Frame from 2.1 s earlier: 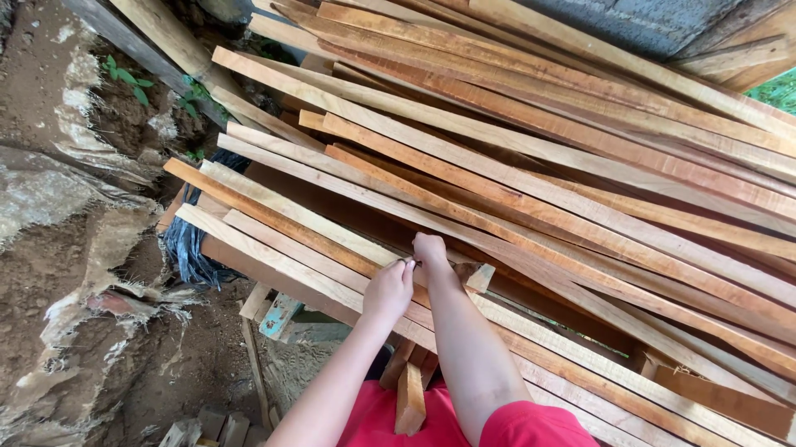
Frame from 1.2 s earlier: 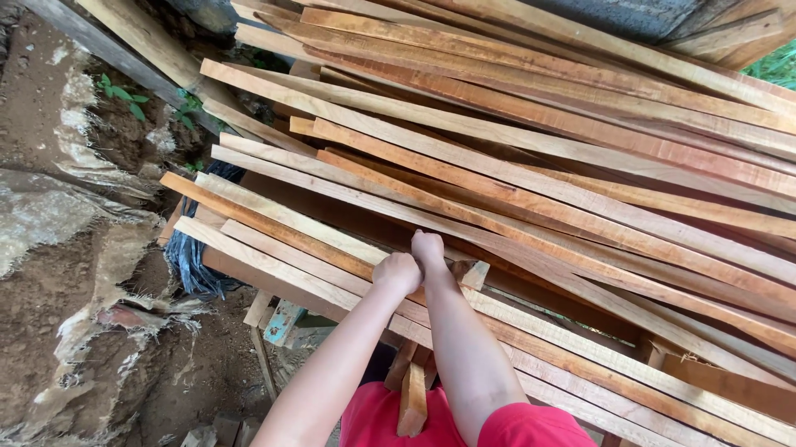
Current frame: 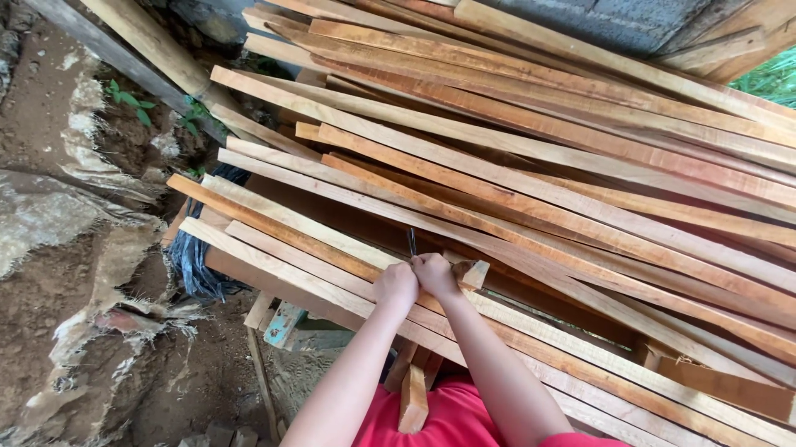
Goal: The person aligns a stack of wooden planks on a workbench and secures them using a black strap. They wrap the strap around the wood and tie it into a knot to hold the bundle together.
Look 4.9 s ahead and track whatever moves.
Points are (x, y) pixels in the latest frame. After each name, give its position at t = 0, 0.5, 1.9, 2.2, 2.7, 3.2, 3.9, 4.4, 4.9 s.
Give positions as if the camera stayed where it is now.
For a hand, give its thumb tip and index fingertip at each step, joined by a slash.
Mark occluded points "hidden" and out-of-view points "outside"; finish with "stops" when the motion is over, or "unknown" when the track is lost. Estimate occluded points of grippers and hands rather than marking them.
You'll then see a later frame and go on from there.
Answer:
black strap: (413, 252) (409, 268) (411, 258) (413, 256) (416, 258) (412, 260) (414, 266) (414, 268) (406, 267)
left hand: (407, 272)/(409, 279) (401, 274)/(406, 286) (395, 261)/(406, 235) (399, 257)/(403, 258) (411, 261)/(409, 259) (409, 259)/(407, 258) (408, 259)/(409, 259) (409, 261)/(408, 260) (411, 248)/(410, 252)

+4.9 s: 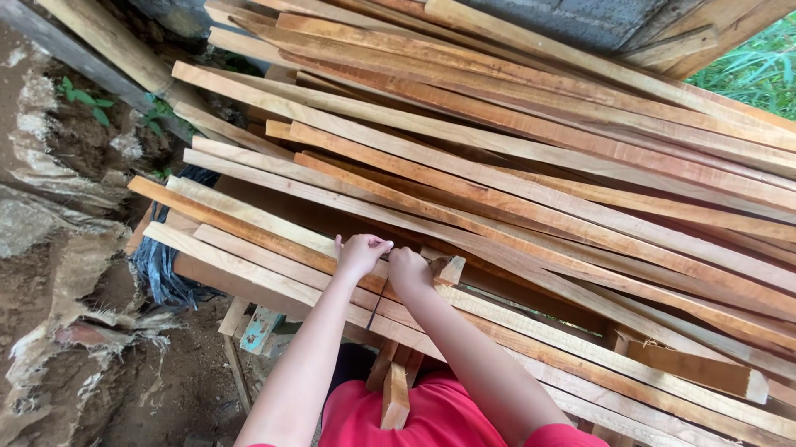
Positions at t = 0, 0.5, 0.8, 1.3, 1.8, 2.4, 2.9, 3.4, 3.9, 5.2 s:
black strap: (386, 263) (389, 269) (390, 265) (397, 253) (396, 254) (396, 259) (392, 278) stops
left hand: (389, 244)/(388, 247) (388, 237)/(385, 240) (400, 235)/(395, 237) (396, 264)/(390, 258) (396, 264)/(391, 266) (394, 262)/(390, 264) (385, 264)/(385, 253) (377, 292)/(365, 264) (335, 284)/(331, 255) (174, 254)/(175, 250)
right hand: (396, 261)/(397, 266) (401, 285)/(402, 288) (394, 266)/(405, 255) (405, 239)/(398, 243) (402, 234)/(395, 239) (402, 233)/(395, 238) (395, 242)/(401, 226) (394, 315)/(405, 279) (365, 285)/(373, 256) (173, 242)/(190, 245)

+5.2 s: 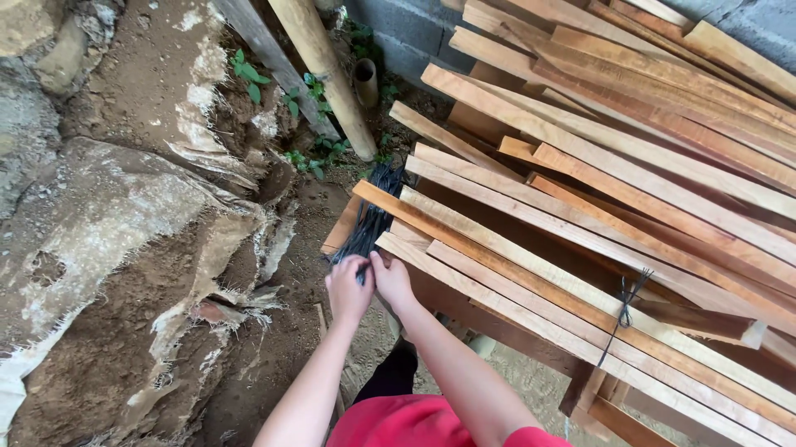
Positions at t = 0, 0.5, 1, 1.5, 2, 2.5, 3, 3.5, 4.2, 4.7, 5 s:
black strap: hidden (421, 267) (649, 351) (781, 446) outside outside outside outside outside (765, 410) outside
left hand: (371, 269)/(370, 264) (399, 272)/(413, 275) (595, 348)/(611, 361) outside/(789, 446) outside/(778, 424) outside/(775, 424) outside/(763, 417) (753, 389)/(718, 374) (795, 430)/(736, 409) outside outside
right hand: (370, 256)/(374, 258) (449, 287)/(439, 284) (652, 359)/(639, 352) outside outside outside outside outside outside outside outside

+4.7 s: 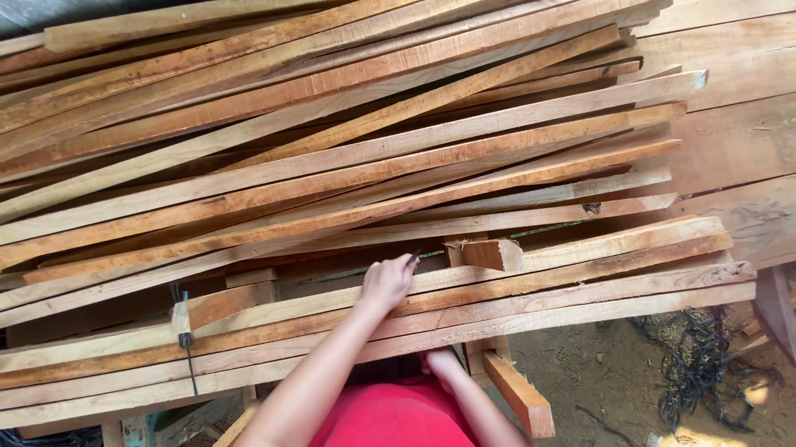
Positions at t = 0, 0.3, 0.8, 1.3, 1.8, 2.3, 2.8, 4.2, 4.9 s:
black strap: (413, 262) (407, 280) (413, 284) (415, 285) (422, 268) (414, 273) (429, 271) (411, 261) (416, 268)
left hand: (412, 262)/(414, 264) (402, 279)/(404, 269) (405, 278)/(409, 269) (405, 280)/(409, 271) (407, 275)/(410, 265) (410, 278)/(415, 261) (399, 251)/(400, 264) (415, 253)/(418, 266) (414, 273)/(417, 272)
right hand: (424, 346)/(420, 358) (436, 329)/(416, 349) (438, 310)/(420, 336) (435, 369)/(430, 346) (414, 226)/(413, 229) (428, 270)/(415, 256) (425, 285)/(422, 281) (413, 269)/(406, 282) (422, 267)/(418, 274)

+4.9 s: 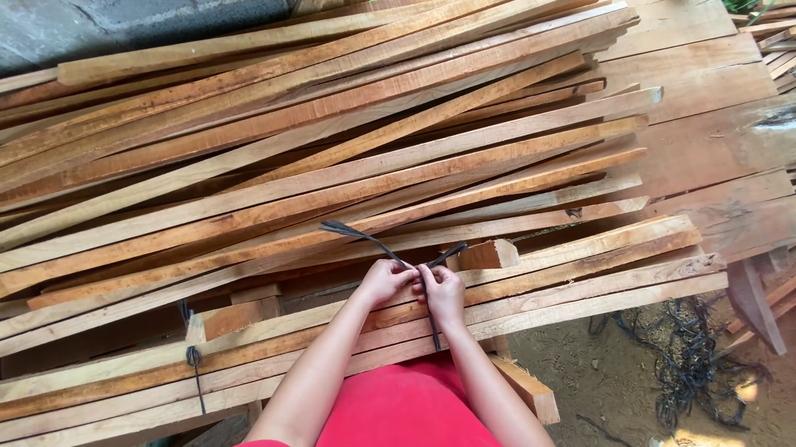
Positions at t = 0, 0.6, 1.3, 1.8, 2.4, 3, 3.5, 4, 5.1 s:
black strap: (417, 271) (412, 270) (410, 279) (407, 275) (409, 272) (412, 270) (410, 287) (415, 280) (411, 293)
left hand: (416, 276)/(417, 275) (413, 275)/(415, 274) (415, 272)/(410, 272) (408, 268)/(408, 271) (407, 263)/(408, 270) (409, 256)/(412, 266) (408, 255)/(415, 266) (407, 259)/(412, 263) (415, 280)/(416, 284)
right hand: (423, 269)/(419, 276) (417, 279)/(411, 271) (414, 293)/(411, 291) (408, 283)/(411, 279) (417, 277)/(410, 272) (416, 281)/(412, 291) (409, 305)/(409, 309) (424, 292)/(415, 308) (411, 313)/(409, 314)

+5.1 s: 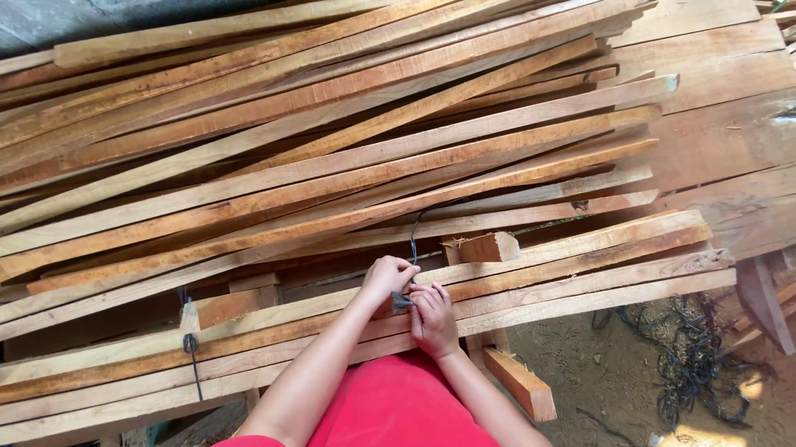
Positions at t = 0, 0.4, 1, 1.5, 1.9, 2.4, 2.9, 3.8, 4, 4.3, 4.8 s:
black strap: (410, 283) (409, 281) (410, 279) (410, 280) (410, 279) (412, 278) (411, 277) (409, 281) (408, 281) (408, 276) (412, 258)
left hand: (415, 270)/(416, 274) (412, 264)/(414, 271) (412, 254)/(417, 266) (414, 281)/(413, 274) (418, 278)/(417, 271) (416, 275)/(411, 270) (413, 262)/(412, 272) (408, 248)/(414, 257) (407, 248)/(413, 257) (403, 247)/(410, 256) (404, 246)/(405, 252)
right hand: (410, 303)/(408, 304) (408, 303)/(407, 304) (407, 301)/(406, 304) (407, 300)/(406, 302) (407, 300)/(406, 301) (408, 301)/(407, 302) (407, 301)/(406, 302) (407, 301)/(405, 302) (408, 302)/(405, 303) (415, 297)/(409, 292) (419, 258)/(424, 262)

